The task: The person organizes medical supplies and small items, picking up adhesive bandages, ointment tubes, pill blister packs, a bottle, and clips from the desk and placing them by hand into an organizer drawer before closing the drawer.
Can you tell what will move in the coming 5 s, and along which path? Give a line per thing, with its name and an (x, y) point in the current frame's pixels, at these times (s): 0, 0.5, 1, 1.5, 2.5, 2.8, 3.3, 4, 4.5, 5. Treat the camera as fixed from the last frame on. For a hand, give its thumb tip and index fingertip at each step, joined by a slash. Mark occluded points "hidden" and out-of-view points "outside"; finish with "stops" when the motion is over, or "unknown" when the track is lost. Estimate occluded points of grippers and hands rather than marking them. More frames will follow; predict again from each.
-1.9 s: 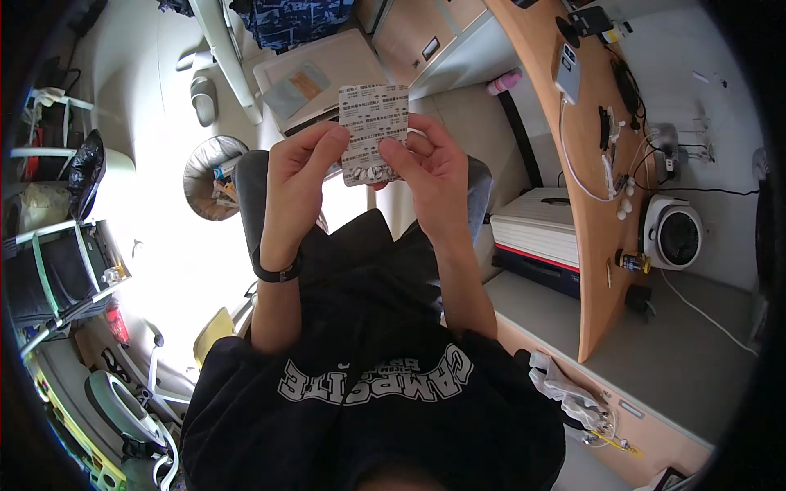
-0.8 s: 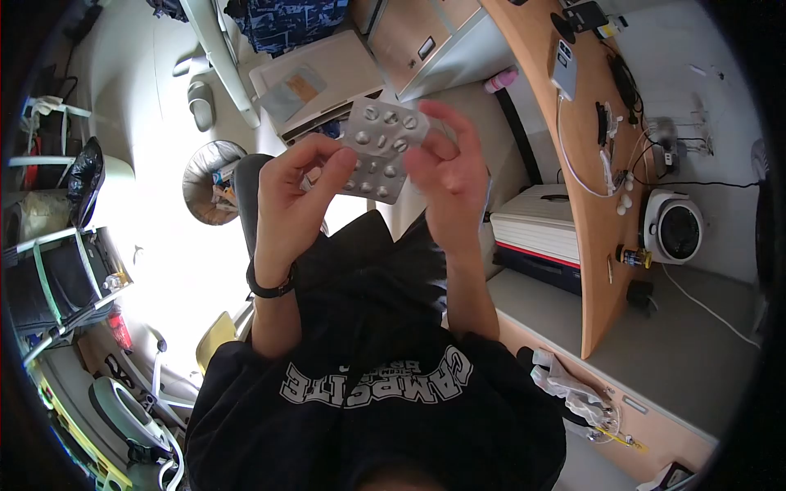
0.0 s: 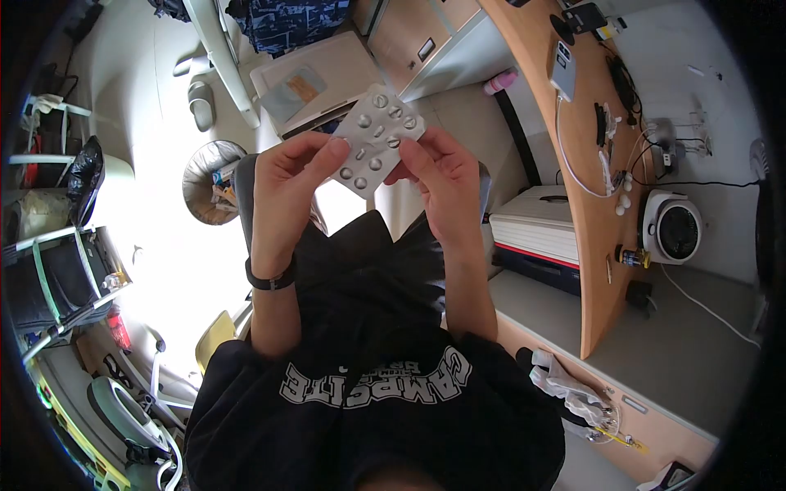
silver pill blister pack: (375, 139) (382, 144) (387, 142) (365, 166) (343, 192) (354, 175) (373, 166) (375, 171) (375, 168) (368, 158)
left hand: (338, 147)/(347, 144) (346, 157)/(350, 139) (340, 157)/(333, 116) (316, 171)/(322, 153) (290, 162)/(303, 180) (299, 165)/(313, 178) (322, 209)/(325, 199) (312, 220)/(324, 206) (323, 222)/(322, 210) (327, 193)/(326, 190)
right hand: (409, 146)/(395, 136) (416, 139)/(397, 132) (424, 151)/(421, 112) (406, 193)/(402, 145) (381, 218)/(365, 168) (394, 198)/(380, 152) (412, 198)/(400, 144) (416, 207)/(407, 147) (405, 202)/(398, 148) (396, 186)/(385, 140)

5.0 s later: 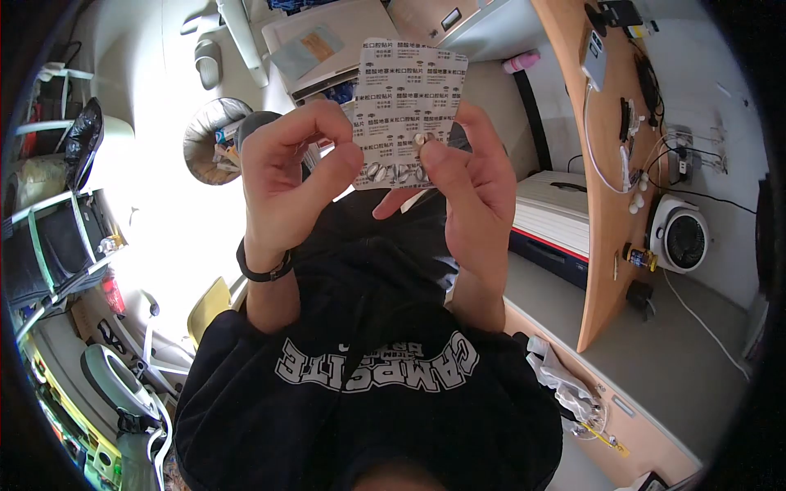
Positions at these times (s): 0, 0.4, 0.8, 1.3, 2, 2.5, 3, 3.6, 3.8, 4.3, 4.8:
silver pill blister pack: (407, 114) (382, 126) (372, 125) (366, 127) (356, 152) stops
left hand: (353, 150)/(351, 147) (353, 119)/(359, 115) (351, 109)/(358, 101) (327, 102)/(345, 110) (310, 123)/(331, 132) (303, 126)/(334, 114) (301, 125)/(330, 108) (305, 126)/(331, 122) (304, 122)/(329, 131) (302, 120)/(329, 124) (303, 117)/(330, 121)
right hand: (438, 150)/(426, 97) (417, 153)/(401, 108) (407, 147)/(390, 108) (404, 154)/(384, 109) (403, 185)/(388, 118) (406, 186)/(398, 117) (403, 194)/(396, 119) (404, 190)/(390, 124) stops

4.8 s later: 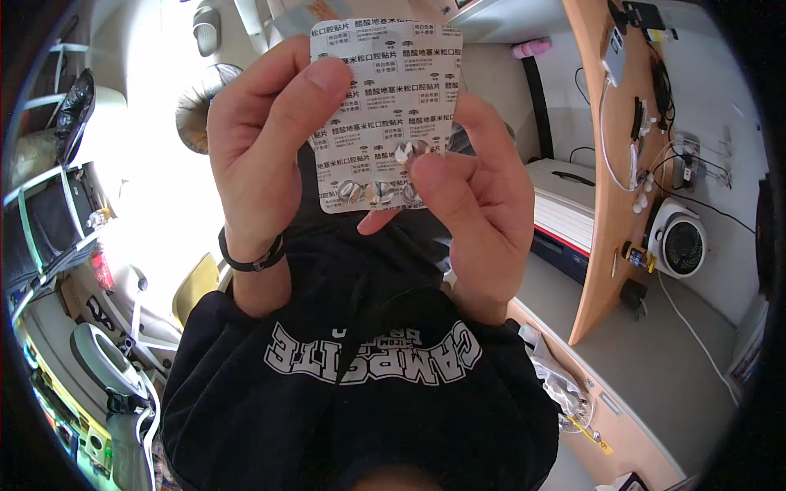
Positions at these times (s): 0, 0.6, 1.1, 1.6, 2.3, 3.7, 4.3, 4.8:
silver pill blister pack: (383, 114) (429, 34) (403, 77) (411, 106) (455, 134) (456, 123) stops
left hand: (319, 65)/(351, 75) (390, 110)/(404, 62) (328, 73)/(357, 76) (318, 135)/(358, 120) (390, 198)/(424, 170) (403, 195)/(431, 158) (406, 187)/(428, 148) (401, 184)/(424, 147)

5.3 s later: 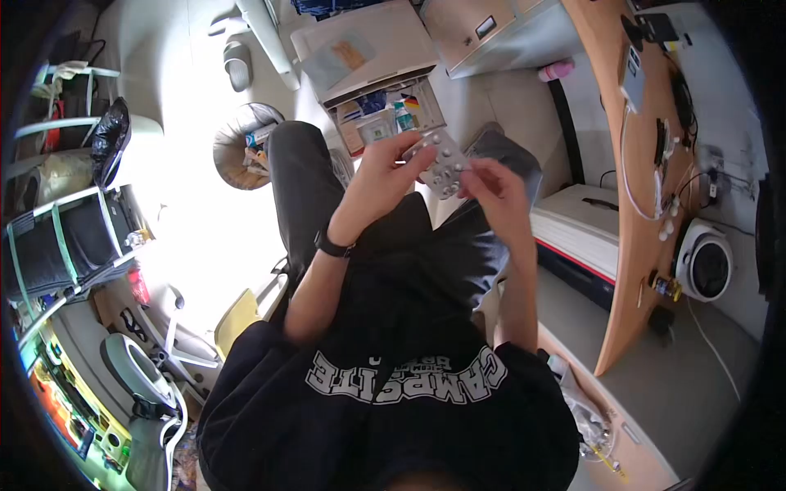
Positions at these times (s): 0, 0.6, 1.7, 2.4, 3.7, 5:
silver pill blister pack: (440, 162) (372, 114) stops
bunch of small white balls: (669, 223) (669, 223) (669, 223) (669, 223) hidden (538, 190)
left hand: (430, 154)/(431, 148) (369, 151)/(373, 149) (498, 165)/(518, 170) (469, 180)/(477, 184) (452, 177)/(457, 182) (535, 218)/(532, 172)
right hand: (467, 174)/(463, 165) (385, 109)/(384, 107) (528, 207)/(544, 186) (673, 218)/(682, 221) (672, 222)/(674, 222) (557, 177)/(552, 165)

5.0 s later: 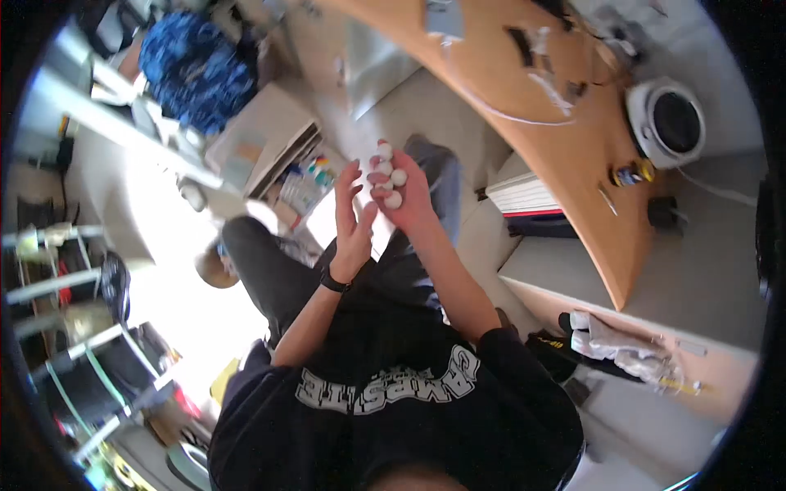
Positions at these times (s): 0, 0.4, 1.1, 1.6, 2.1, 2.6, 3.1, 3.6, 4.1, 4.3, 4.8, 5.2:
bunch of small white balls: (387, 176) (319, 179) (295, 174) hidden hidden hidden hidden hidden hidden hidden hidden hidden
white hair clip: (551, 93) (551, 93) (551, 93) (551, 93) (551, 93) (551, 93) (551, 93) (538, 81) (545, 84) (549, 90) stops
brown bottle with yellow cap: (632, 174) (632, 174) (632, 174) (632, 174) (632, 174) (632, 174) (632, 174) (632, 174) (632, 174) (632, 174) (631, 166) (444, 112)
left hand: (374, 201)/(357, 166) (283, 234)/(300, 227) (278, 237)/(288, 230) (280, 236)/(290, 231) (292, 220)/(303, 210) (370, 195)/(381, 169) (347, 199)/(337, 179) (339, 227)/(334, 217) (307, 212)/(307, 212) (299, 213)/(306, 215) (309, 208)/(314, 209) (327, 211)/(330, 213)
right hand: (400, 153)/(386, 147) (318, 161)/(310, 168) (290, 176)/(290, 172) (297, 183)/(288, 175) (321, 192)/(317, 184) (390, 176)/(369, 173) (533, 111)/(533, 94) (555, 92)/(556, 89) (563, 95)/(568, 91) (644, 149)/(666, 159) (628, 150)/(644, 156) (438, 113)/(449, 91)

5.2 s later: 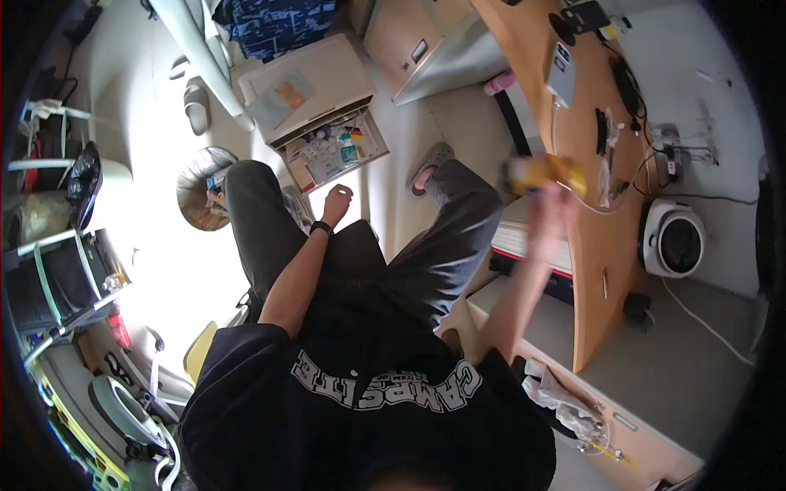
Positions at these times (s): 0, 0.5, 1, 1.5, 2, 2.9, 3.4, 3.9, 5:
brown bottle with yellow cap: (543, 174) (367, 135) (358, 136) (351, 150) (354, 146) (346, 147) stops
small green and white box: (348, 149) (348, 149) (342, 141) (334, 146) (340, 159) (332, 151) stops
left hand: (348, 191)/(350, 193) (342, 157)/(340, 159) (352, 151)/(336, 149) (341, 152)/(329, 151) (343, 138)/(347, 130) (339, 166)/(336, 163) (348, 173)/(354, 172) (379, 194)/(380, 174) (320, 139)/(318, 137)
right hand: (544, 177)/(557, 160) (356, 136)/(368, 126) (351, 138)/(357, 129) (346, 152)/(348, 137) (348, 147)/(348, 137) (352, 145)/(354, 136) (368, 166)/(370, 163) (379, 179)/(360, 180) (359, 200)/(357, 202)

